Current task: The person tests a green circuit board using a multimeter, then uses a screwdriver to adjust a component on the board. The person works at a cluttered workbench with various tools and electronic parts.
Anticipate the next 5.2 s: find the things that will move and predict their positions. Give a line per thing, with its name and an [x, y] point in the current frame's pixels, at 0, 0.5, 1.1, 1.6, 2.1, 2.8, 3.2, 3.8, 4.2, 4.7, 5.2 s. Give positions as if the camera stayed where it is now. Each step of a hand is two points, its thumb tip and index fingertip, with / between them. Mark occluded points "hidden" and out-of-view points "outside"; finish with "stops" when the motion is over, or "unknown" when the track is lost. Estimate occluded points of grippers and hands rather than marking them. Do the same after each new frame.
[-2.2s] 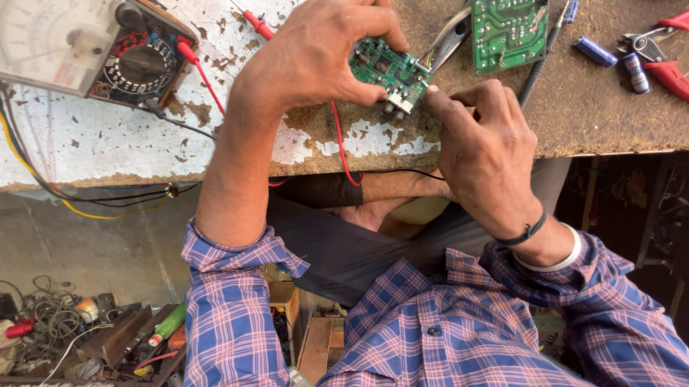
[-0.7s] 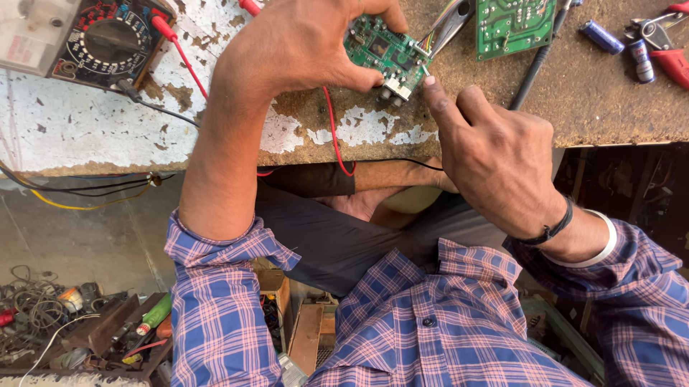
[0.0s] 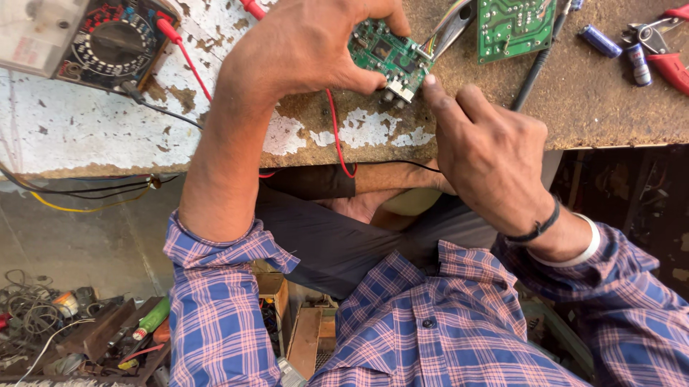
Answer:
yellow tweezers: hidden hidden hidden [499, 114] [504, 104] [446, 88] [428, 97] [428, 94] [423, 97] stops
right hand: [444, 112]/[430, 78] [441, 110]/[428, 76] [439, 104]/[430, 80] [523, 117]/[503, 96] [487, 100]/[509, 80] [427, 81]/[424, 66] [405, 90]/[408, 80] [411, 88]/[409, 77] [403, 87]/[397, 77] [404, 85]/[401, 79] [400, 88]/[402, 80]

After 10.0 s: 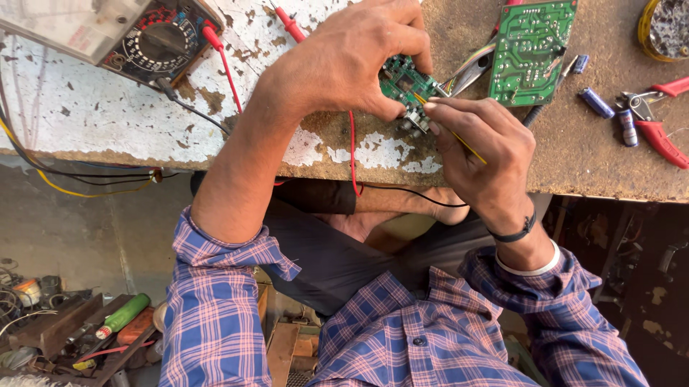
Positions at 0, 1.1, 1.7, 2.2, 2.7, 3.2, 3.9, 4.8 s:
yellow tweezers: [450, 129] [446, 131] [446, 131] [449, 129] [441, 93] [443, 106] [439, 109] [441, 103]
left hand: [397, 104]/[419, 66] [397, 107]/[414, 69] [398, 108]/[415, 68] [401, 108]/[418, 70] [386, 106]/[434, 39] [399, 112]/[423, 54] stops
right hand: [435, 120]/[429, 107] [430, 122]/[427, 106] [430, 126]/[424, 108] [433, 121]/[428, 105] [438, 140]/[445, 102] [440, 148]/[445, 114] [442, 140]/[444, 115] [442, 139]/[443, 112]

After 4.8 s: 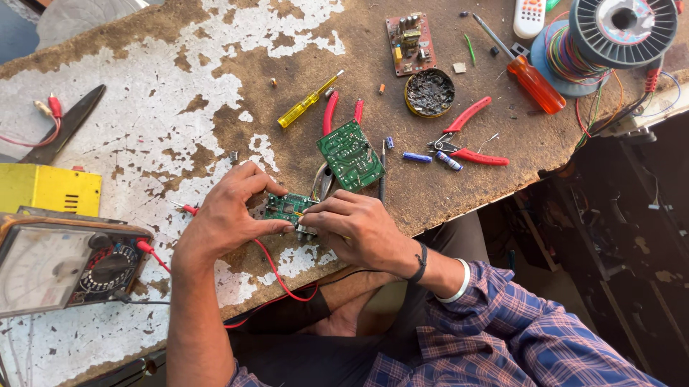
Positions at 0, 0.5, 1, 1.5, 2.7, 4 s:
yellow tweezers: [303, 216] [301, 217] [304, 217] [325, 228] [319, 233] [320, 227]

